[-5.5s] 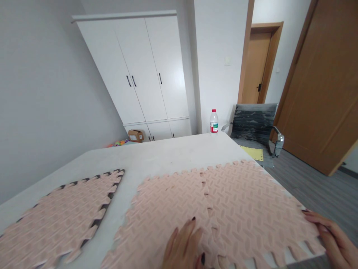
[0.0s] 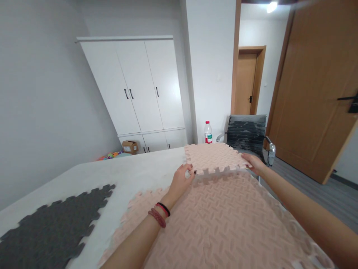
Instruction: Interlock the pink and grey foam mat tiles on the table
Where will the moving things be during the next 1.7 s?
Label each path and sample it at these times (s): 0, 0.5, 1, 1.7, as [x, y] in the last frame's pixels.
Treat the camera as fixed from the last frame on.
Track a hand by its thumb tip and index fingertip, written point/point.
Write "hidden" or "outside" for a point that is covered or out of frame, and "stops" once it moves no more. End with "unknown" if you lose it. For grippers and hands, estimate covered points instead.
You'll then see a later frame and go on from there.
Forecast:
left hand: [193, 172]/[193, 174] [197, 177]/[195, 181] [201, 178]/[198, 172] [213, 177]/[206, 169]
right hand: [240, 156]/[238, 155] [239, 166]/[237, 160] [239, 166]/[236, 162] [224, 174]/[233, 167]

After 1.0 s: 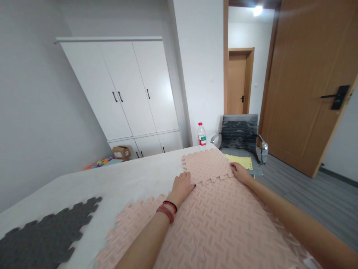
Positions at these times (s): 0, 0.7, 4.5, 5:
grey foam mat tile: [44, 238] [44, 238] [131, 171] [143, 180]
left hand: [194, 184]/[191, 178] [206, 182]/[199, 174] [113, 200]/[111, 199] [123, 200]/[122, 198]
right hand: [233, 169]/[229, 164] [218, 178]/[227, 170] unknown

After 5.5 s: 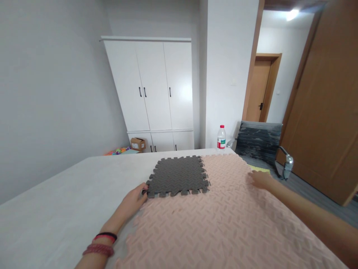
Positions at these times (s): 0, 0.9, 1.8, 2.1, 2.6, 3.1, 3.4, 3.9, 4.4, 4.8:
left hand: [146, 193]/[149, 191] [151, 195]/[152, 193] [152, 195]/[152, 195] [152, 195]/[152, 194] [160, 200]/[169, 192] [170, 201]/[178, 192] [169, 201]/[176, 194] [168, 201]/[175, 194] stops
right hand: [252, 181]/[248, 178] [206, 185]/[204, 175] [208, 186]/[205, 179] [207, 186]/[205, 181] [206, 189]/[205, 189] [187, 189]/[200, 189] [183, 193]/[197, 189] unknown

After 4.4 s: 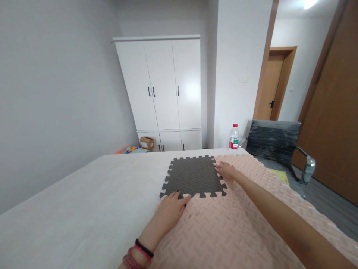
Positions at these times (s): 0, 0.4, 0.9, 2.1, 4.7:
left hand: [183, 203]/[191, 196] [183, 204]/[190, 196] [181, 204]/[189, 195] [175, 204]/[184, 196] [174, 202]/[175, 200]

